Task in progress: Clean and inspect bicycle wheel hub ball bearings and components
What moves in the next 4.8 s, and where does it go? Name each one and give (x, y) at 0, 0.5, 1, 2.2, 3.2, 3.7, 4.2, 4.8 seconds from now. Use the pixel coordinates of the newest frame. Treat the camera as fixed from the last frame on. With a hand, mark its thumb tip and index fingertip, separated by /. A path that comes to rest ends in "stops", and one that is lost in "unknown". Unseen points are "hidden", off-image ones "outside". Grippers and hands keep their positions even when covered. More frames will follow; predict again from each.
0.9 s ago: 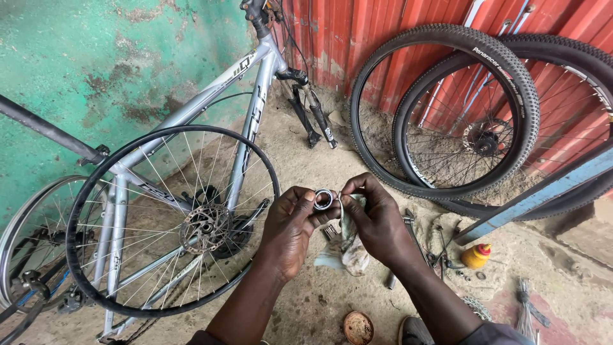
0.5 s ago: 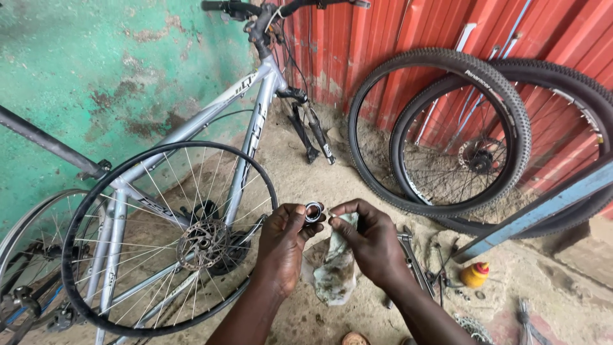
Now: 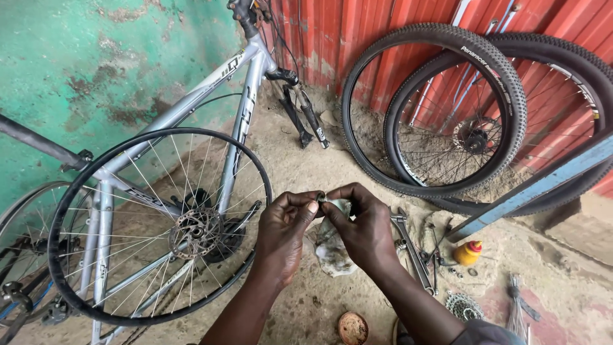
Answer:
small round metal hub bearing part: (321, 198) (320, 201) (322, 205) (318, 203) (321, 204) (321, 206) (323, 206) (325, 212)
left hand: (316, 209)/(309, 209) (321, 215)/(317, 194) (326, 223)/(323, 203) (311, 207)/(313, 185) (322, 225)/(320, 193) (324, 225)/(319, 196) (323, 220)/(324, 199) (314, 209)/(326, 200)
right hand: (325, 209)/(329, 200) (328, 208)/(333, 208) (329, 209)/(333, 211) (330, 205)/(332, 202) (329, 210)/(334, 209) (329, 211)/(331, 211) (332, 209)/(333, 210) (338, 198)/(338, 197)

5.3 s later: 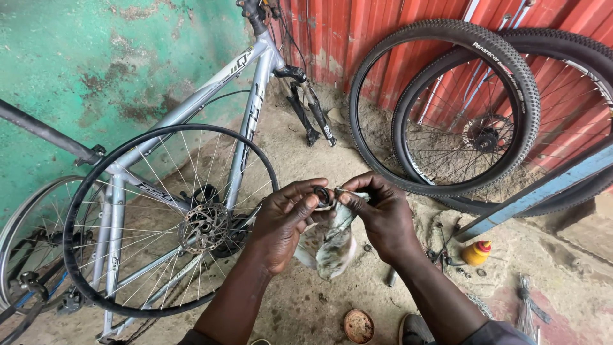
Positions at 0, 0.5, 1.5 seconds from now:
dirty white rag: (332, 240) (330, 229) (345, 241)
right hand: (339, 199)/(344, 192) (347, 193)/(349, 186) (355, 190)/(355, 192)

